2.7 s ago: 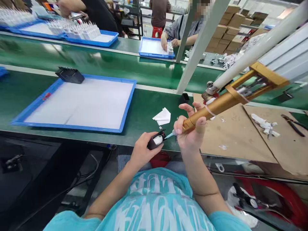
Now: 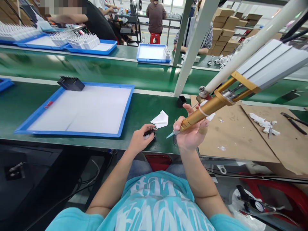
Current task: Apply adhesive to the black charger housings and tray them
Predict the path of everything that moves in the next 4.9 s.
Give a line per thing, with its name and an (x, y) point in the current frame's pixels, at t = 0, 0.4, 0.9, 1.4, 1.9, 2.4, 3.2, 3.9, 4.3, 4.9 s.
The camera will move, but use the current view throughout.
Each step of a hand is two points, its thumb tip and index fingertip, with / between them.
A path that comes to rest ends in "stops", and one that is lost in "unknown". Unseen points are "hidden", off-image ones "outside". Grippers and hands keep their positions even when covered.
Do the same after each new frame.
gold adhesive dispenser: (217, 103) (219, 103) (219, 104) (219, 102) (223, 96) (223, 98) (225, 100) (214, 97) (213, 97) (214, 100)
black charger housing: (150, 133) (149, 135) (148, 138) (150, 138) (143, 139) (100, 94) (84, 84) stops
left hand: (153, 133)/(155, 127) (150, 136)/(155, 129) (152, 135)/(154, 135) (153, 138)/(151, 134) (140, 129)/(144, 128) (105, 99)/(100, 92) (88, 82)/(79, 77) (144, 92)/(144, 93) (155, 95)/(153, 92) (154, 94)/(154, 93)
right hand: (208, 119)/(196, 108) (211, 120)/(199, 109) (211, 118)/(201, 108) (209, 116)/(202, 108) (205, 110)/(208, 105) unknown

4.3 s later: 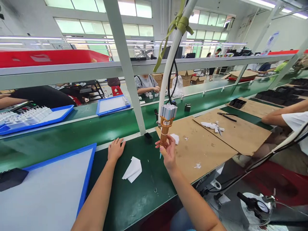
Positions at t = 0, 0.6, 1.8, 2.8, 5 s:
gold adhesive dispenser: (165, 129) (168, 131) (160, 136) (170, 138) (173, 140)
black charger housing: (146, 119) (146, 119) hidden (126, 121) (126, 146)
black charger housing: (188, 108) (188, 108) (188, 108) (188, 108) (131, 116)
left hand: (124, 142)/(123, 139) (123, 142)/(123, 139) (120, 143)/(120, 140) (135, 126)/(122, 122) (130, 122)/(128, 113)
right hand: (161, 146)/(165, 136) (165, 144)/(168, 136) (162, 149)/(161, 141) (173, 144)/(169, 141) (171, 146)/(166, 143)

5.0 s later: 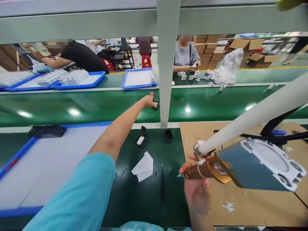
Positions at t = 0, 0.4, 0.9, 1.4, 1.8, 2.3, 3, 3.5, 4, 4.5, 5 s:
gold adhesive dispenser: (212, 168) (188, 198) hidden hidden hidden hidden hidden hidden hidden hidden (193, 164)
black charger housing: (155, 104) (112, 180) (111, 202) (121, 195) (124, 191) (124, 194) (125, 194) (132, 189) (134, 188) (115, 182) (122, 176)
left hand: (152, 107)/(152, 94) (116, 180)/(127, 156) (126, 193)/(124, 170) (134, 191)/(125, 175) (133, 190)/(128, 172) (132, 193)/(130, 178) (132, 196)/(129, 181) (138, 192)/(137, 177) (140, 191)/(138, 175) (121, 172)/(128, 167) (123, 165)/(135, 163)
right hand: (206, 179)/(196, 166) (203, 185)/(197, 163) (180, 208)/(171, 173) (148, 206)/(140, 170) (146, 198)/(142, 164) (144, 201)/(142, 164) (145, 201)/(144, 167) (138, 205)/(137, 169) (140, 207)/(141, 171) (168, 188)/(160, 165) (190, 157)/(198, 145)

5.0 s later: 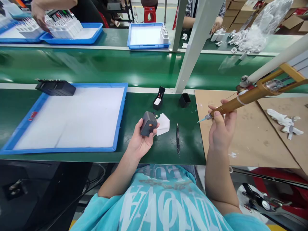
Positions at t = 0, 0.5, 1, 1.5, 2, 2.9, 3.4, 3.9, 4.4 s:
gold adhesive dispenser: (250, 96) (244, 80) (238, 60) stops
black charger housing: (148, 124) (149, 123) (156, 128) (162, 132) (163, 136) (164, 137) (163, 137) (156, 134) (146, 134)
black tweezers: (178, 139) (178, 139) (173, 140) (184, 151) (186, 155) (186, 157) (188, 155) (189, 145) (191, 138)
left hand: (143, 121)/(155, 120) (148, 121)/(153, 120) (160, 133)/(157, 119) (166, 138)/(163, 123) (166, 141)/(164, 125) (167, 143)/(166, 126) (166, 143)/(165, 126) (159, 141)/(158, 127) (151, 136)/(154, 127)
right hand: (216, 112)/(225, 102) (207, 112)/(223, 100) (184, 140)/(175, 136) (177, 151)/(181, 153) (174, 152)/(178, 156) (174, 152)/(177, 156) (176, 152)/(179, 154) (182, 147)/(186, 145) (185, 140)/(188, 137)

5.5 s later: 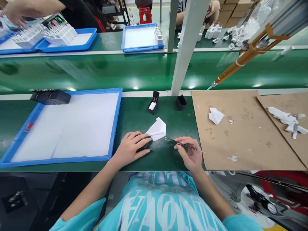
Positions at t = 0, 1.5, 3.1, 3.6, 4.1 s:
gold adhesive dispenser: (246, 56) (246, 56) hidden hidden (214, 127)
black charger housing: (154, 103) (154, 103) (139, 135) (140, 144) (146, 140)
black charger housing: (146, 138) (89, 118) (86, 121) stops
left hand: (147, 147)/(151, 140) (94, 117)/(83, 106) (139, 134)/(139, 120) (135, 138)/(144, 135) (151, 143)/(149, 135)
right hand: (178, 147)/(181, 144) (186, 137)/(178, 130) unknown

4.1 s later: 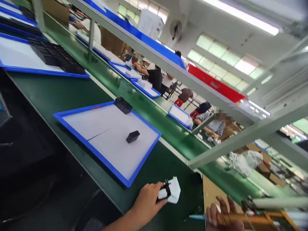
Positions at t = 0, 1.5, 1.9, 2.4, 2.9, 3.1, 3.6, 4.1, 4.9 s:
gold adhesive dispenser: (248, 222) (254, 206) (255, 205) (253, 208) (259, 215) (260, 215) (266, 221) (266, 224) (264, 224)
black charger housing: (163, 192) (164, 196) (172, 201) (158, 189) (160, 185) (161, 188) (161, 188) (158, 190) (161, 185)
left hand: (167, 200)/(165, 189) (164, 203)/(167, 189) (173, 209)/(179, 194) (158, 196)/(162, 184) (161, 185)/(165, 181) (160, 189)/(168, 182) (164, 191)/(166, 189) (160, 195)/(162, 184) (165, 173)/(167, 171)
right hand: (234, 217)/(229, 192) (237, 213)/(222, 189) (237, 214)/(219, 194) (241, 219)/(226, 193) (248, 229)/(236, 204) outside/(243, 213) outside/(247, 220) outside/(251, 220) outside/(248, 223)

